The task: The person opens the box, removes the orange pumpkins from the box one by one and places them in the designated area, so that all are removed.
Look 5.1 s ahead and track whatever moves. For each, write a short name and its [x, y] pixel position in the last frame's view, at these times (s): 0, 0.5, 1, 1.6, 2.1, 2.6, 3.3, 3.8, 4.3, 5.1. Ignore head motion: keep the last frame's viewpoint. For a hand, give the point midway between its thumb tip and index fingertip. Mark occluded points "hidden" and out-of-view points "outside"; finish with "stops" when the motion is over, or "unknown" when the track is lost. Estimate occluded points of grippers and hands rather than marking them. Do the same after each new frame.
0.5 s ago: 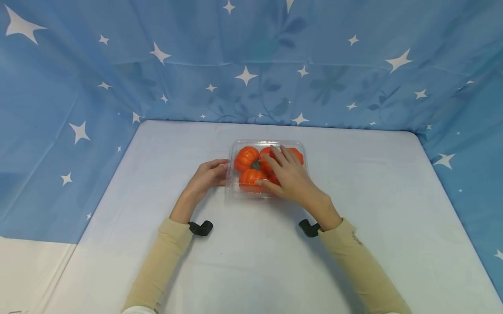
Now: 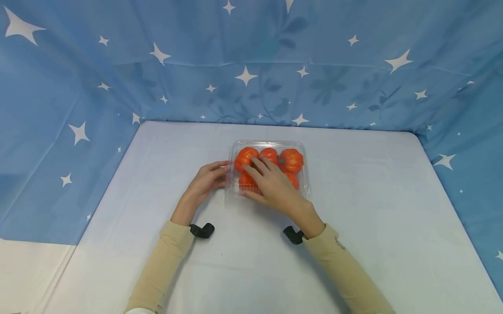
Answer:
right hand: [246, 180] [245, 185] [245, 182] [245, 184] [249, 184] [265, 185] [292, 182] [300, 181] [305, 182] [312, 157]

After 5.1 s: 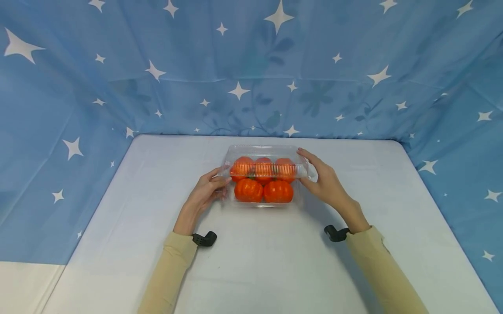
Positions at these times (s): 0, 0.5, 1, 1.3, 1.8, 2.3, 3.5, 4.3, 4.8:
clear plastic clamshell box: [263, 178] [263, 176] [262, 176] [258, 183] [256, 190] stops
small orange pumpkin: [285, 170] [285, 170] [285, 170] [285, 170] [285, 170] [285, 170] [285, 170] [285, 170] [277, 192]
right hand: [304, 165] [302, 143] [298, 139] [293, 142] [292, 151] [291, 154] [292, 161] [290, 180] [284, 192]

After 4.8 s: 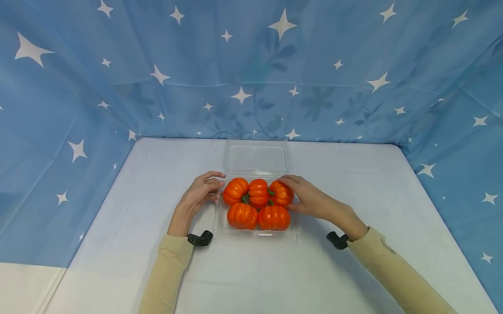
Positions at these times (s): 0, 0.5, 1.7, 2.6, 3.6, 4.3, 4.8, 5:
small orange pumpkin: [281, 194] [283, 194] [288, 192] [307, 175] [308, 165] stops
right hand: [286, 195] [286, 195] [294, 192] [317, 176] [318, 164] [320, 166] [327, 169] [321, 174]

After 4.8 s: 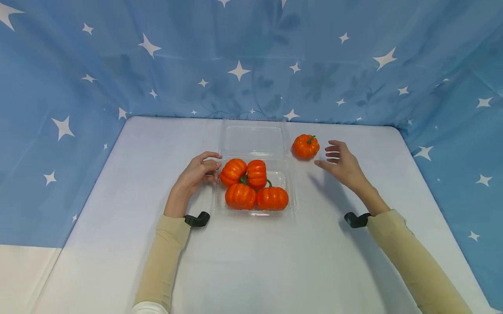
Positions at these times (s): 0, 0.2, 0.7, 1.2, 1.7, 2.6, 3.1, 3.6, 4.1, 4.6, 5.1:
small orange pumpkin: [273, 199] [273, 199] [273, 199] [273, 199] [272, 198] [273, 197] [280, 193] [298, 180] [316, 172] [328, 167] [336, 159]
right hand: [327, 153] [320, 158] [293, 175] [273, 189] [272, 193] [275, 196] [284, 193] [305, 181] [324, 173] [336, 169] [343, 160]

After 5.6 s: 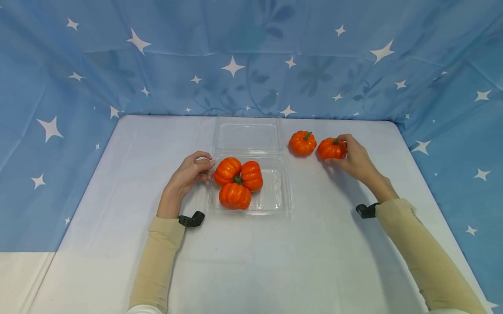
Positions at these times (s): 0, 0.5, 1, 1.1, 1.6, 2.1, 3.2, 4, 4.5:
right hand: [338, 150] [337, 146] [335, 145] [335, 145] [335, 142] [330, 146] [279, 159] [256, 173] [249, 178]

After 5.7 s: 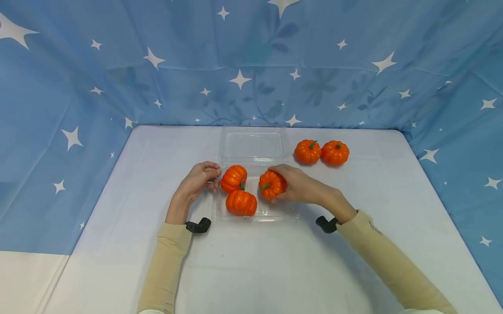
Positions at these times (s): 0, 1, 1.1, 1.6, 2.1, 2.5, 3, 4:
small orange pumpkin: [273, 185] [283, 168] [286, 166] [302, 161] [306, 163] [307, 165] [303, 169] [301, 169]
right hand: [275, 185] [290, 168] [293, 166] [310, 159] [315, 161] [315, 163] [309, 168] [311, 167]

